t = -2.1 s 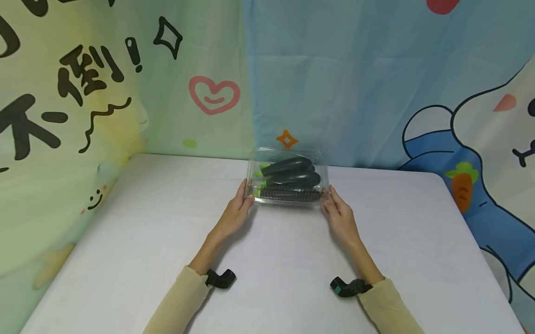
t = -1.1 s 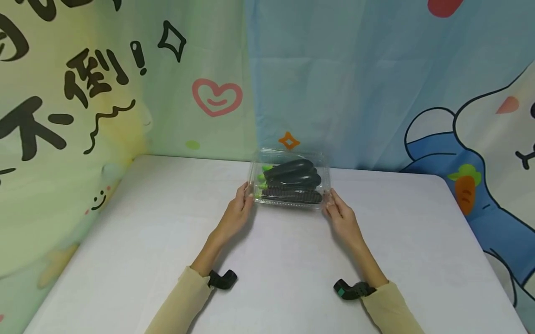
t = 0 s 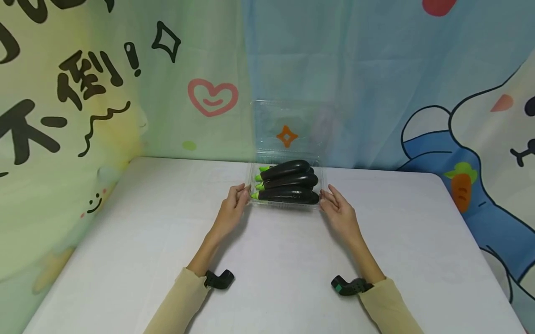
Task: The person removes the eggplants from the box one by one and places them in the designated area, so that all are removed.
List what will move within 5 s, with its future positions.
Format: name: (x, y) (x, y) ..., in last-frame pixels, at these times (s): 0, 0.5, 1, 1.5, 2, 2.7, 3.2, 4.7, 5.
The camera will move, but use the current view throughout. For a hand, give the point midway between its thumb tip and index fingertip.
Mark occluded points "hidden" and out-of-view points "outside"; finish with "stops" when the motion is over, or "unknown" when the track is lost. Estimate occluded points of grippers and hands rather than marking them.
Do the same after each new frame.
left hand: (254, 189) (254, 183) (254, 182) (254, 177) (256, 175) unknown
right hand: (330, 191) (330, 188) (329, 184) (330, 184) (330, 181) (327, 176) (322, 173) (276, 190) (274, 192)

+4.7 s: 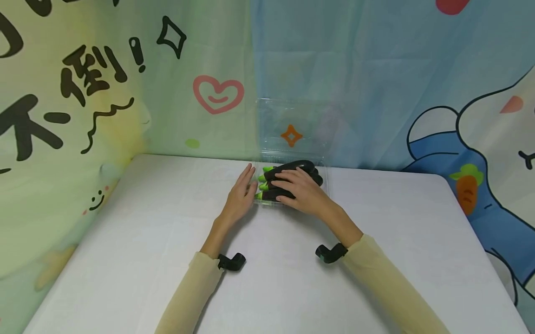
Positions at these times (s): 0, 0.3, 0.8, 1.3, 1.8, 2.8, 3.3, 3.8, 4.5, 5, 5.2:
dark eggplant with green stem: (284, 196) (284, 196) (285, 197) (283, 197) (288, 184) (295, 174) (299, 169) (305, 172) (317, 172) (327, 172) (332, 172)
right hand: (281, 190) (279, 192) (278, 195) (278, 195) (286, 182) (294, 172) (301, 167) (308, 169) (321, 171) (331, 170) (336, 171)

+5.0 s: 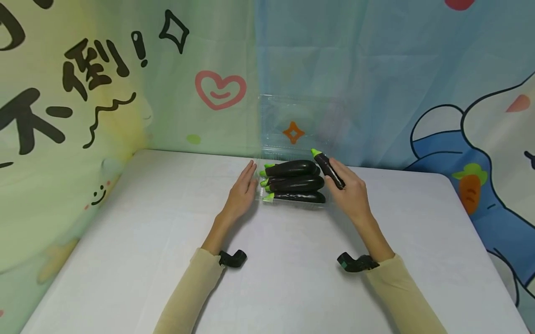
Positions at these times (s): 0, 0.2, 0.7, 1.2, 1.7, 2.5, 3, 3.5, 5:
dark eggplant with green stem: (329, 170) (334, 170) (344, 172) (348, 173) (348, 177) stops
right hand: (333, 168) (339, 169) (348, 171) (353, 173) (354, 177) (356, 178) (354, 178) (354, 179) (351, 173)

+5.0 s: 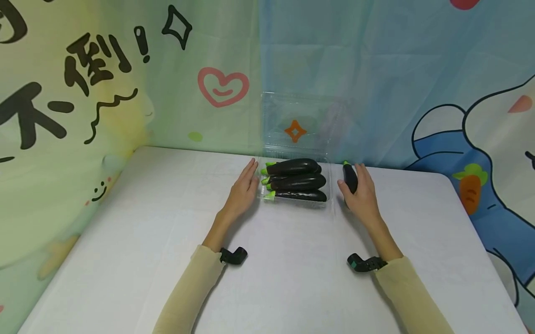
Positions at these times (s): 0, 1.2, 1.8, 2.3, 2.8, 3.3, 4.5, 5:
dark eggplant with green stem: (298, 182) (298, 182) (297, 182) (296, 181) (295, 183) (295, 184) (302, 180) (313, 178)
right hand: (352, 172) (303, 179) (296, 180) (293, 179) (292, 181) (293, 183) (304, 178) (315, 176)

